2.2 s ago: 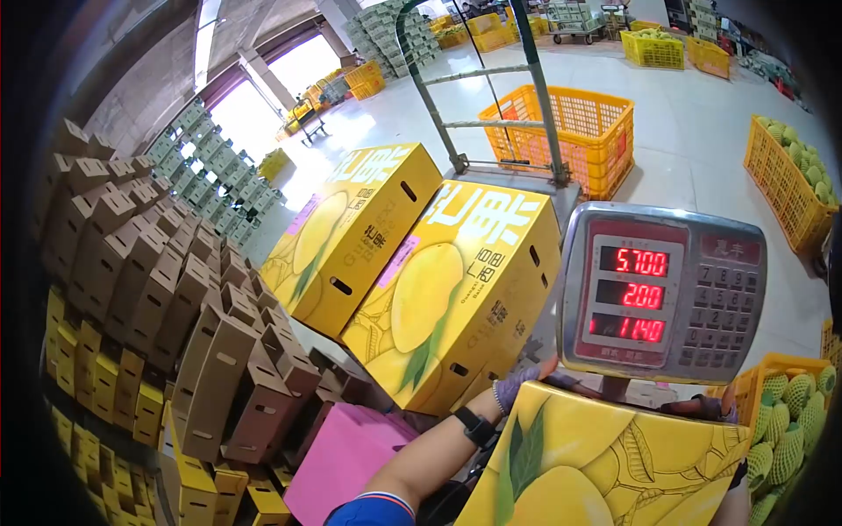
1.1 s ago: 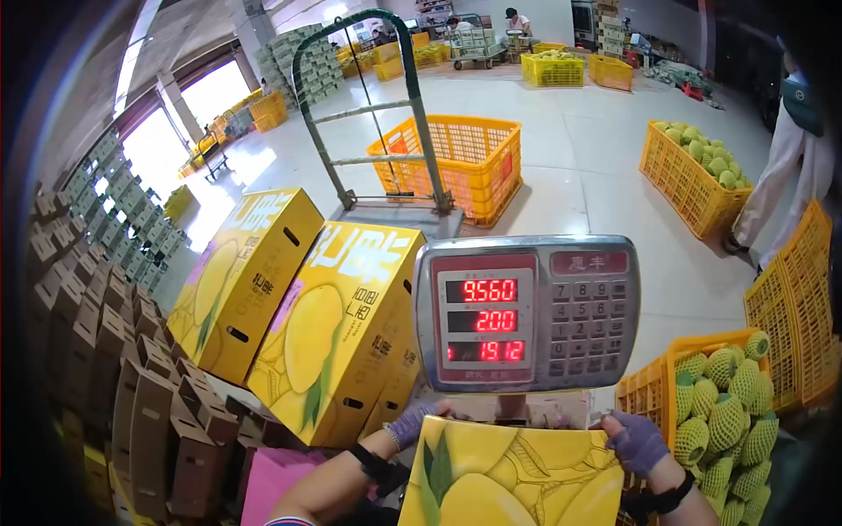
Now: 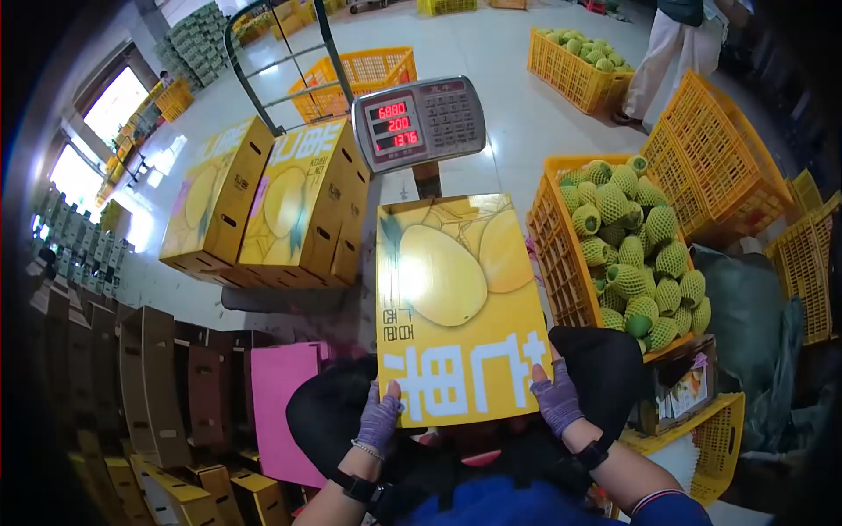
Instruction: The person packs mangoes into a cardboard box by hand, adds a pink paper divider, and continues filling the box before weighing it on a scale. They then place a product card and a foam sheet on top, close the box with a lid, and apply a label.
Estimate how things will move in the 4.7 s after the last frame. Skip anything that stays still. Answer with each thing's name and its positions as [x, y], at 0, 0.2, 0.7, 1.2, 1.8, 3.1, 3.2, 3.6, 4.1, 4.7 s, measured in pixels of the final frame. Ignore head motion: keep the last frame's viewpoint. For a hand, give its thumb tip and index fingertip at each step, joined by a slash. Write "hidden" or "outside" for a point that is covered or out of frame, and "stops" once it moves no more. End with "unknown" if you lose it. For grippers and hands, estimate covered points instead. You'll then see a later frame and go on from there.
yellow lidded mango box: [458, 309] [456, 296] [454, 295] [458, 299] [453, 290] stops
pink shipping label: hidden hidden hidden hidden hidden hidden hidden [700, 360] [715, 357] [608, 407]
black smartphone: hidden hidden hidden hidden [689, 374] [670, 376] [677, 380] hidden hidden hidden
left hand: [394, 382]/[391, 373] [398, 360]/[381, 340] [405, 342]/[388, 307] [408, 236]/[386, 206] [389, 318]/[390, 286] [450, 355]/[445, 332] [439, 349]/[435, 328] [440, 342]/[434, 324] [471, 340]/[465, 315] [602, 377]/[590, 379]
right hand: [530, 371]/[545, 347] [521, 350]/[544, 311] [502, 353]/[529, 307] [492, 267]/[512, 225] [695, 399]/[695, 400] [671, 385]/[674, 387] [678, 388]/[683, 389] [688, 363]/[692, 365] [719, 361]/[715, 367] [622, 398]/[623, 402]

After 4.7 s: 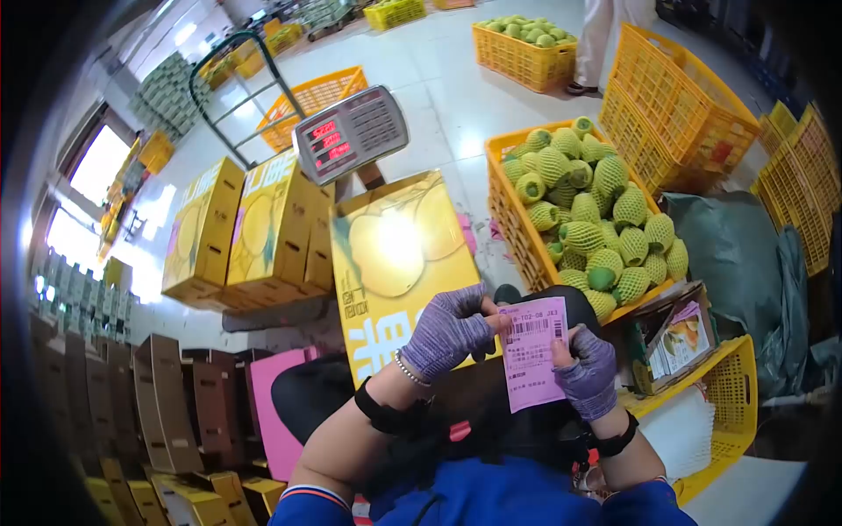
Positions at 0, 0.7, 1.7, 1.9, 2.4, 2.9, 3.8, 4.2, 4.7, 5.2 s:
pink shipping label: [533, 352] [467, 418] [478, 441] [410, 450] [431, 407] [439, 267] [444, 241] [444, 243] stops
white label backing paper: hidden hidden hidden hidden hidden hidden [464, 284] [466, 285] [389, 345] outside
left hand: [508, 318]/[501, 322] [436, 393]/[438, 390] [443, 401]/[451, 399] [435, 407]/[449, 415] [435, 378]/[444, 349] [449, 279]/[437, 265] [458, 292]/[453, 280] [460, 297]/[456, 285] [378, 371]/[380, 359] outside
right hand: [552, 343]/[559, 349] [447, 392]/[454, 391] [456, 402]/[455, 396] [445, 420]/[435, 411] [449, 359]/[454, 342] [458, 250]/[468, 245] [441, 223]/[450, 217] [441, 227]/[451, 218] [456, 311]/[448, 287] [451, 242]/[448, 206]

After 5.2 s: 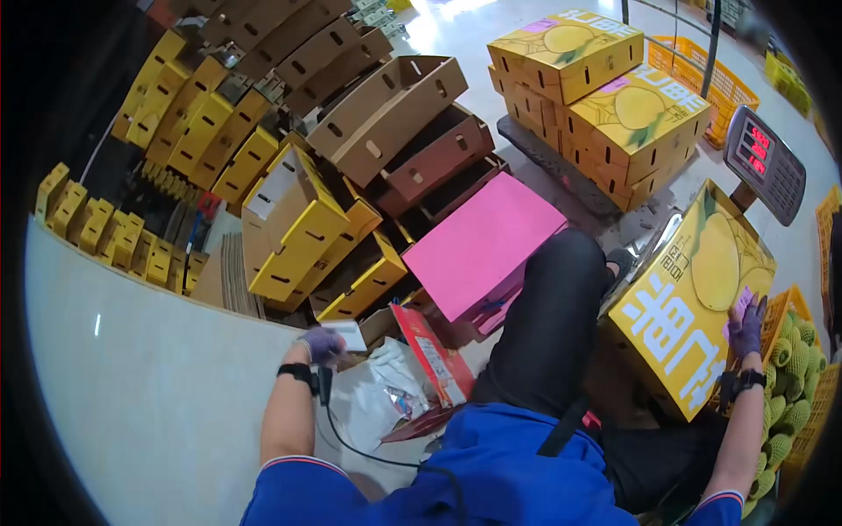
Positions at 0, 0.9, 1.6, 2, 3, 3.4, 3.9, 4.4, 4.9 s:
yellow lidded mango box: [691, 300] [693, 292] [700, 284] [625, 204] [637, 87] stops
open brown cardboard box: [388, 116] [388, 116] [388, 116] [388, 116] [388, 116] [391, 113] outside [643, 147] [717, 307]
left hand: [342, 343]/[344, 340] [631, 275]/[641, 292] [637, 282]/[636, 272] [494, 224]/[517, 211] [581, 120]/[565, 88] [362, 141]/[352, 138] [284, 60]/[317, 44] unknown
right hand: [734, 311]/[758, 291] [743, 321]/[725, 328] [750, 336]/[731, 329] [703, 272]/[683, 250] [635, 144]/[647, 115] [820, 372]/[818, 365] unknown

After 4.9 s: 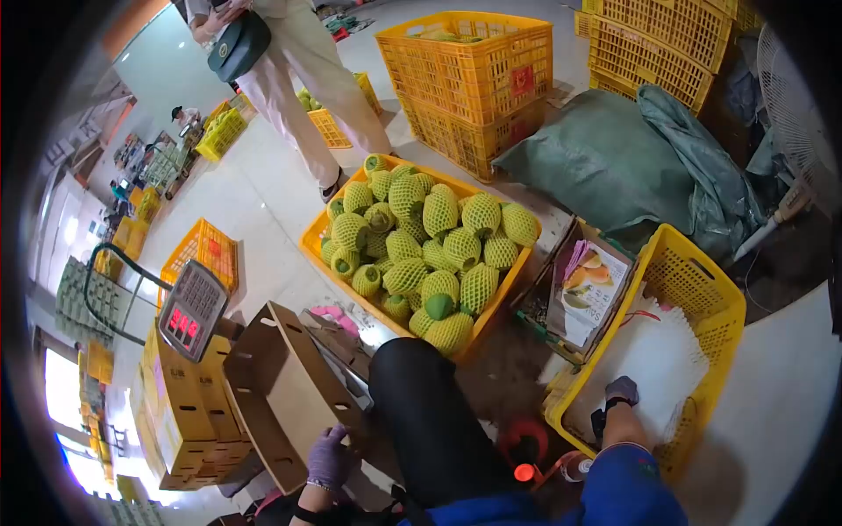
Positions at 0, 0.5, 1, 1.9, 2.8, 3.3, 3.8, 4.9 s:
white foam mesh sheet: [645, 368] [672, 356] [373, 411] [278, 403] [296, 410] [296, 410] [296, 410] hidden
pink paper divider sheet: outside outside outside outside outside [274, 512] [174, 480] [278, 399]
left hand: [360, 449]/[343, 427] [339, 470]/[339, 460] [299, 447]/[331, 408] [271, 444]/[267, 433] [286, 505]/[288, 508] [287, 507]/[289, 510] [220, 514]/[225, 511] [291, 442]/[292, 432]
right hand: [610, 385]/[619, 386] [672, 384]/[676, 386] [382, 450]/[389, 433] [300, 388]/[301, 378] [337, 402]/[330, 381] [339, 410]/[324, 380] [273, 395]/[279, 387] [313, 409]/[316, 400]

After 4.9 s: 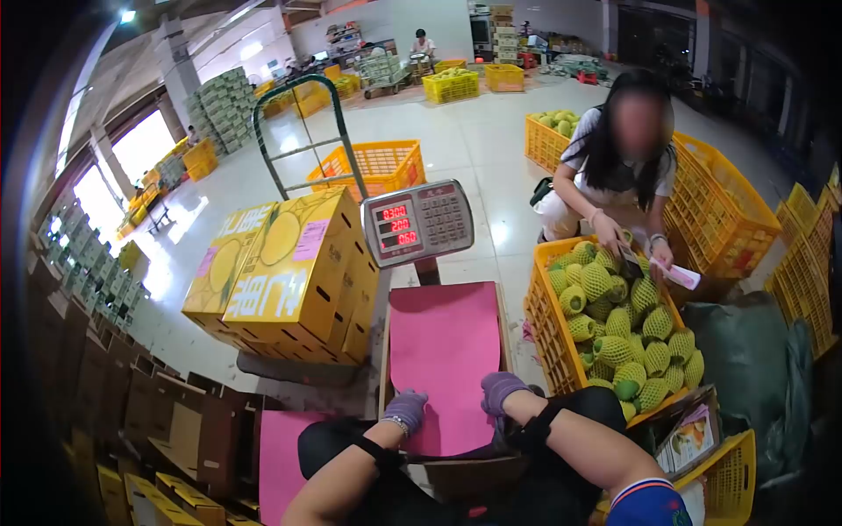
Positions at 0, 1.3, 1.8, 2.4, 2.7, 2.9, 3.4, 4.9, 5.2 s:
open brown cardboard box: [445, 368] [445, 368] [445, 368] [452, 381] [459, 378] [457, 376] stops
pink paper divider sheet: [445, 366] [465, 369] stops
mango in yellow foam net: hidden hidden hidden hidden [607, 348] [610, 335] [512, 444] [422, 437] [422, 437]
mango in yellow foam net: hidden hidden hidden hidden hidden hidden hidden [578, 400] [486, 420]
left hand: [418, 408]/[423, 399] [396, 418]/[393, 415] [399, 419]/[395, 415] [400, 435]/[393, 420] [412, 432]/[392, 404] [411, 429]/[393, 398] [521, 467]/[525, 419] [556, 435]/[555, 388] [495, 429]/[492, 405]
right hand: [484, 402]/[487, 395] [689, 420]/[692, 427] [682, 425]/[686, 428] [653, 360]/[656, 358] [609, 361]/[619, 332] [611, 353]/[623, 322] [526, 454]/[541, 415] [581, 396]/[598, 373] [610, 417]/[613, 390]

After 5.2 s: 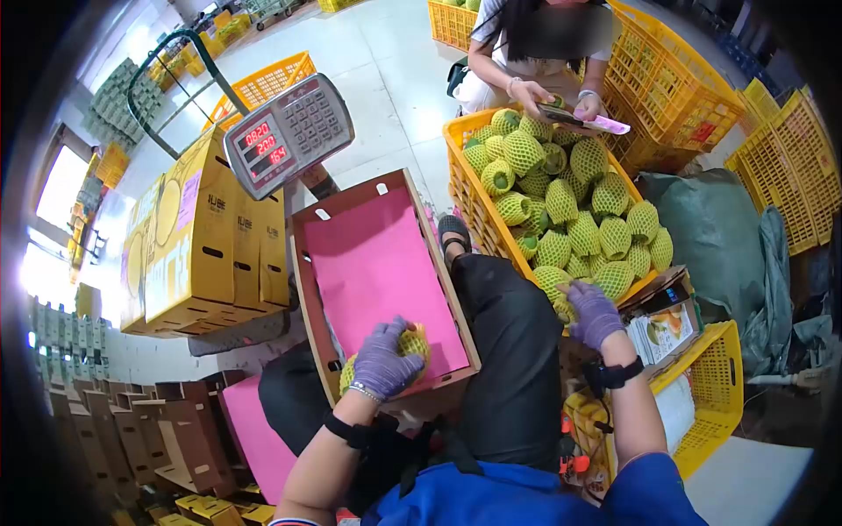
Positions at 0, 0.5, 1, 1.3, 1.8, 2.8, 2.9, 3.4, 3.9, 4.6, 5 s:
mango in yellow foam net: [409, 348] [410, 356] [403, 361] stops
mango in yellow foam net: [568, 305] [574, 318] [440, 330] [450, 346] [444, 356] stops
mango in yellow foam net: [610, 280] [610, 280] [592, 289] [591, 290] [597, 290] [360, 332] [362, 323] [340, 335] stops
mango in yellow foam net: [562, 200] [562, 200] [562, 200] [562, 200] [562, 200] [543, 184] [545, 204] [399, 299] [389, 322] [398, 320] hidden
mango in yellow foam net: [609, 195] [609, 195] [609, 195] [609, 195] [609, 195] [609, 195] [609, 195] [609, 195] [581, 161] [509, 219] [399, 317]
left hand: [423, 358]/[414, 327] [429, 374]/[418, 341] [449, 341]/[435, 314] [456, 361]/[445, 326] [490, 359]/[479, 304] [364, 347]/[358, 311] [378, 334]/[370, 295] [412, 317]/[405, 282] [400, 338]/[395, 304] [400, 336]/[400, 302] [386, 341]/[388, 296]
right hand: [568, 317]/[566, 283] [607, 299]/[592, 290] [596, 296]/[595, 272] [608, 286]/[600, 272] [604, 316]/[604, 271] [549, 199]/[558, 180] [556, 228]/[560, 195] [573, 174]/[600, 155] [573, 149]/[615, 144] [518, 239]/[517, 186] [426, 323]/[381, 305]

